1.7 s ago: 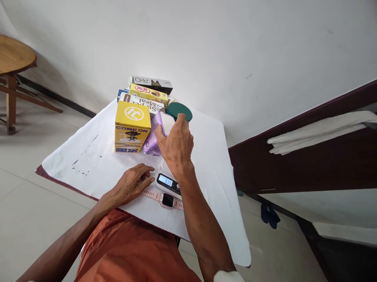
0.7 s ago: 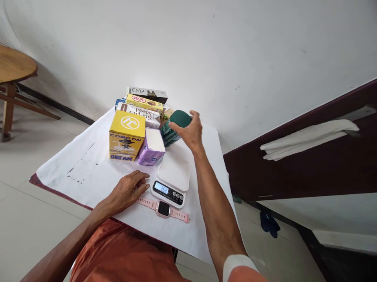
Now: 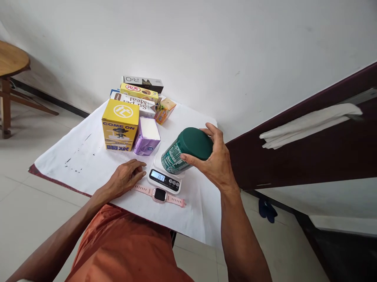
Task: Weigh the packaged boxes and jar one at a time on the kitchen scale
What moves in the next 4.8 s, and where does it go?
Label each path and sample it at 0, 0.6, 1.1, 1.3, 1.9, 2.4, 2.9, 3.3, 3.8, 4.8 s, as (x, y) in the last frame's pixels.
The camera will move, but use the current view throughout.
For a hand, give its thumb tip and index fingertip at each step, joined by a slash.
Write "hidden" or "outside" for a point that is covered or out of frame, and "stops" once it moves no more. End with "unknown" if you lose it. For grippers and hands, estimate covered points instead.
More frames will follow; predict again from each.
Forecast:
green lidded jar: (186, 150) (188, 151) (188, 150) (212, 122) (205, 110) stops
small orange box: (165, 110) (165, 110) (165, 110) (165, 110) (165, 110) (165, 110) (165, 109) (187, 127) (178, 152) hidden
right hand: (180, 156)/(204, 122) (246, 165)/(254, 141) (173, 163)/(189, 143) (195, 132)/(211, 122) (195, 112)/(210, 113) (177, 114)/(193, 106) (160, 110)/(173, 104) (182, 131)/(197, 118) (174, 161)/(190, 136) unknown

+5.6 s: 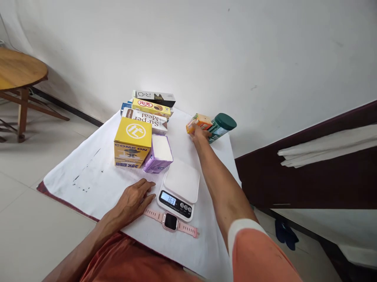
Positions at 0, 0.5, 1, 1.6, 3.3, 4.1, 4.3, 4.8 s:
purple tissue pack: (158, 154) (156, 153) (191, 140) (236, 142) stops
large yellow COME ON box: (133, 143) (133, 143) (133, 143) (133, 143) (133, 143) (130, 145) (141, 148) (202, 172)
right hand: (189, 117)/(199, 121) (144, 161)/(163, 137) (199, 152)/(210, 136) (202, 202)/(228, 167) (224, 143)/(242, 141) (129, 159)/(131, 118) (139, 163)/(150, 121) (203, 182)/(223, 150)

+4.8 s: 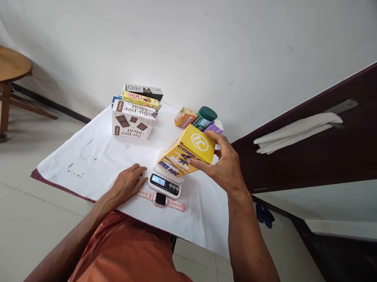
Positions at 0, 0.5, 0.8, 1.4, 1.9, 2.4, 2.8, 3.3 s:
large yellow COME ON box: (186, 153) (189, 154) (189, 155) (221, 138) (219, 132) stops
white Super Meal box: (133, 121) (133, 121) (133, 121) (133, 121) (133, 121) (138, 121) (137, 118) (144, 127)
left hand: (144, 177)/(147, 171) (145, 177)/(148, 171) (146, 176)/(147, 171) (147, 176)/(147, 171) (146, 176)/(149, 171) (137, 124)/(118, 94) (132, 115)/(115, 92) (135, 125)/(121, 108)
right hand: (186, 158)/(202, 132) (197, 168)/(217, 138) (181, 172)/(191, 154) (207, 145)/(223, 147) (200, 137)/(219, 140) (198, 153)/(204, 153) (200, 154)/(202, 154) (197, 154)/(199, 154)

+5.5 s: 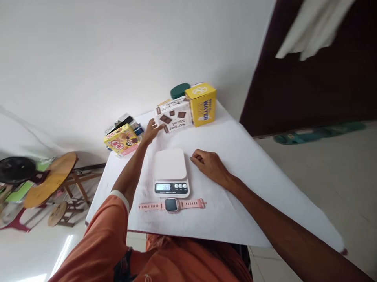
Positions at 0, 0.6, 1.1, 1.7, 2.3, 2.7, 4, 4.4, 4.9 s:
yellow biscuit box: (122, 140) (122, 141) (123, 142) (158, 159) (161, 137) (186, 125) stops
black and white R&O box: (118, 124) (118, 124) (118, 124) (118, 124) (118, 124) (118, 124) (117, 129) (135, 148) (167, 166)
left hand: (166, 125)/(158, 118) (123, 137)/(104, 134) (115, 145)/(108, 142) (150, 165)/(141, 150) (150, 146)/(144, 136) (181, 127)/(172, 123) (117, 136)/(108, 136) (132, 158)/(124, 154) (160, 174)/(155, 164)

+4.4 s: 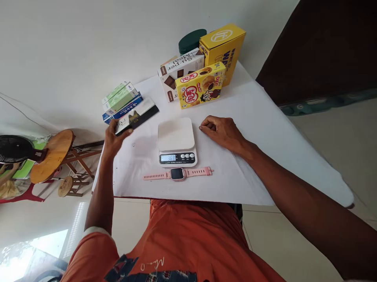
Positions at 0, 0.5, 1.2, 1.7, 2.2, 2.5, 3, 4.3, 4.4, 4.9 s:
black and white R&O box: (136, 117) (173, 136) (179, 123) (203, 56) (196, 65) stops
light green toothpaste box: (122, 100) (122, 100) (122, 100) (122, 100) (122, 100) (120, 98) (121, 100) (176, 133) (177, 132) (221, 99)
left hand: (134, 129)/(124, 125) (165, 145)/(159, 135) (169, 130)/(166, 120) (190, 70)/(188, 60) (176, 87)/(165, 67) (124, 105)/(111, 95) (121, 112)/(115, 103) (169, 145)/(167, 125) (169, 141)/(168, 126) (205, 109)/(211, 90)
right hand: (201, 128)/(201, 130) (204, 125)/(205, 129) (204, 124)/(205, 129) (203, 124)/(206, 129) (203, 126)/(204, 130) (201, 127)/(203, 131) (201, 127)/(203, 130) (204, 122)/(206, 126) (211, 114)/(212, 119) (254, 89)/(253, 90)

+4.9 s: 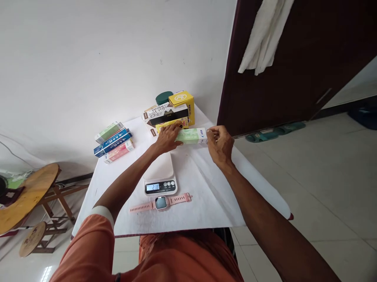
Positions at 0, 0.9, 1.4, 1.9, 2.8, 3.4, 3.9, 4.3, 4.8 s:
light green toothpaste box: (190, 136) (182, 141) stops
light green toothpaste box: (109, 132) (109, 134) (109, 133) (107, 134) (155, 162) (160, 156) (184, 134) (180, 136) (180, 136)
left hand: (181, 144)/(182, 130) (111, 142)/(105, 135) (110, 136)/(101, 137) (105, 139)/(99, 137) (148, 171)/(144, 161) (154, 163)/(151, 151) (177, 142)/(173, 131) (135, 144)/(130, 136) (111, 149)/(106, 146)
right hand: (207, 132)/(208, 132) (191, 146)/(196, 151) (192, 147)/(196, 152) (192, 147)/(197, 151) (193, 147)/(196, 151) (195, 141)/(198, 146) (199, 137)/(199, 146) (197, 139)/(198, 149) (196, 140)/(198, 149)

